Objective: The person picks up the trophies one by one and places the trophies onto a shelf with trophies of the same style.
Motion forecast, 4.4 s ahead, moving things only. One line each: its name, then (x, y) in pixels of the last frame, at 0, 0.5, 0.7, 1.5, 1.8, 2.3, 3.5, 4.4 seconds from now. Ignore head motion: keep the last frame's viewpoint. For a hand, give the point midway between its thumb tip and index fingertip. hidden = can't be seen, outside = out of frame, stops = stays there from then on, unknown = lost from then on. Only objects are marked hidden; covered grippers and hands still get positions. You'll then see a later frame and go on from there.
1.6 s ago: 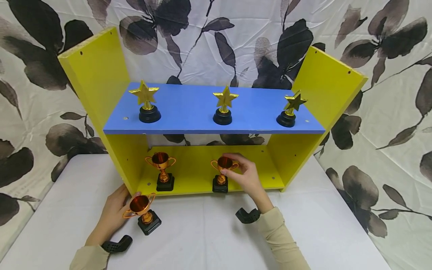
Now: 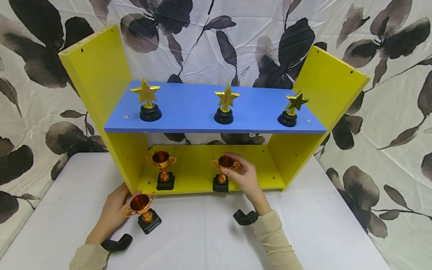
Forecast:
right hand: (218, 162) (218, 162) (219, 161) (226, 159) (228, 158) (228, 159) (219, 168) (189, 178)

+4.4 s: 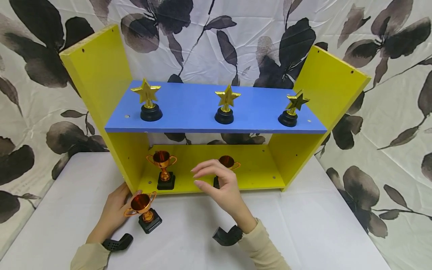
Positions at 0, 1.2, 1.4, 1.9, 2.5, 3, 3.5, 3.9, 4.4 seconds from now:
bronze cup trophy with black base: (146, 214) (146, 214) (146, 214) (146, 214) (145, 214) (147, 213) (155, 210) (164, 206) (169, 205)
right hand: (190, 178) (136, 189) (134, 193) (133, 200) (133, 202) (134, 201) (143, 196) (150, 192) (156, 190)

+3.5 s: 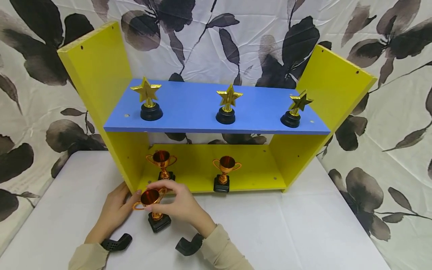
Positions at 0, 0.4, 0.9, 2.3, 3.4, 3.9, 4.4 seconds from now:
bronze cup trophy with black base: (155, 210) (164, 206) (169, 205) (189, 204) (216, 199) (226, 196) (236, 191)
right hand: (143, 196) (149, 192) (156, 191) (179, 189) (209, 185) (220, 182) (232, 177)

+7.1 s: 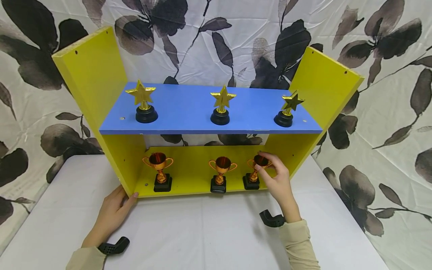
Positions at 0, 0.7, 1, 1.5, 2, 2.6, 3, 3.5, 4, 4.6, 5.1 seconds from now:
right hand: (251, 160) (250, 160) (251, 159) (249, 163) (230, 173) (214, 184) (212, 187) (213, 188) (213, 187) (214, 185) (214, 184)

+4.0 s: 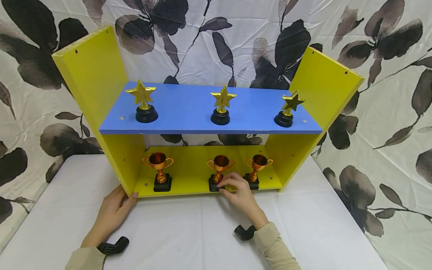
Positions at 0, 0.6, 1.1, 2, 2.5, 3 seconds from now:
right hand: (213, 187) (214, 185) (214, 184) (238, 182) (256, 178) unknown

